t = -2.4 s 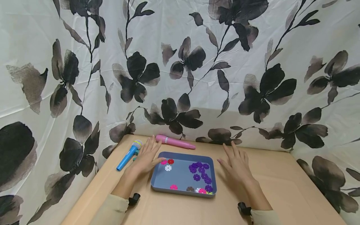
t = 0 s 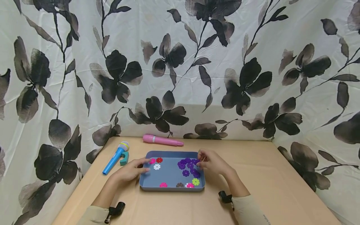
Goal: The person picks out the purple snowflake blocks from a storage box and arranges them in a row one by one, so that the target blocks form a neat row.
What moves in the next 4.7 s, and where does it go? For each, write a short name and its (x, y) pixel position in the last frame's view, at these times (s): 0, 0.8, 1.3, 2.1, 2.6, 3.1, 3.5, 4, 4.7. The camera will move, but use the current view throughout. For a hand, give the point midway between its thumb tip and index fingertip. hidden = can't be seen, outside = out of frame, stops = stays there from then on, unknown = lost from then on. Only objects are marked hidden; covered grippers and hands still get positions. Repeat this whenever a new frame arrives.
purple snowflake block: (196, 161) (210, 158) (209, 164) (207, 166) stops
purple snowflake block: (186, 173) (186, 173) (186, 173) (186, 173) (186, 173) (186, 173) (185, 174) (186, 174) (196, 161)
right hand: (197, 164) (209, 160) (207, 166) (203, 160) (186, 169) (183, 175) (183, 177) (184, 178) (197, 162)

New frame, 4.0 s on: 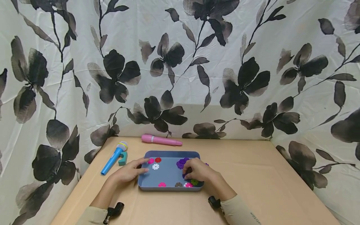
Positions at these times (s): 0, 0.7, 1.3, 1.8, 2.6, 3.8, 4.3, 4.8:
purple snowflake block: (184, 174) (195, 160) (209, 159) (214, 164) (212, 166) hidden hidden hidden
right hand: (183, 178) (195, 161) (209, 161) (213, 166) (212, 168) (192, 175) stops

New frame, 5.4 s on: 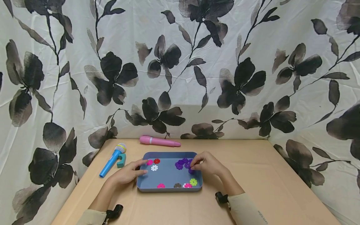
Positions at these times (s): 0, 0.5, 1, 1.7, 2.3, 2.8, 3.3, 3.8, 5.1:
purple snowflake block: (191, 167) (196, 159) (208, 155) (218, 162) (218, 166) stops
right hand: (190, 169) (196, 160) (207, 157) (216, 165) (217, 168) (217, 168) (210, 159) (195, 161) (189, 173)

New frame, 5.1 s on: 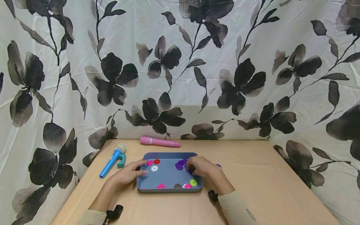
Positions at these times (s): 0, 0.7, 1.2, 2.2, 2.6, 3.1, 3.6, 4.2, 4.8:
purple snowflake block: (191, 171) (192, 171) (193, 171) (205, 154) (215, 158) (218, 163) (224, 164) stops
right hand: (189, 173) (190, 176) (191, 177) (203, 157) (212, 159) (218, 163) (223, 167) (223, 168) (221, 162)

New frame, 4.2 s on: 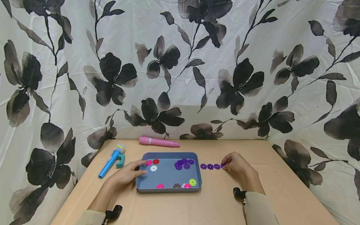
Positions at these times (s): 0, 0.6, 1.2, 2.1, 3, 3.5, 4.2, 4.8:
purple snowflake block: (191, 162) (191, 162) (191, 162) (191, 162) (189, 162) (189, 163) (189, 163) (198, 160)
right hand: (222, 168) (220, 162) (201, 154) (187, 162) (189, 166) (189, 167) (187, 166) (195, 161)

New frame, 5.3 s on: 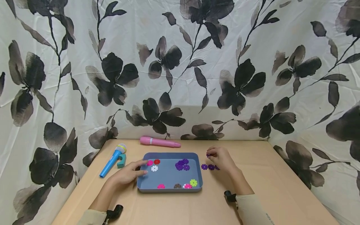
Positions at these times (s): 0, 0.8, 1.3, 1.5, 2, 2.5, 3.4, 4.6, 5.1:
purple snowflake block: (209, 154) (221, 157) (229, 160) (231, 164) (232, 166) (231, 166) hidden (232, 167) (232, 167)
right hand: (207, 157) (220, 158) (228, 162) (229, 167) (230, 168) (230, 168) (207, 152) (183, 168) (184, 171)

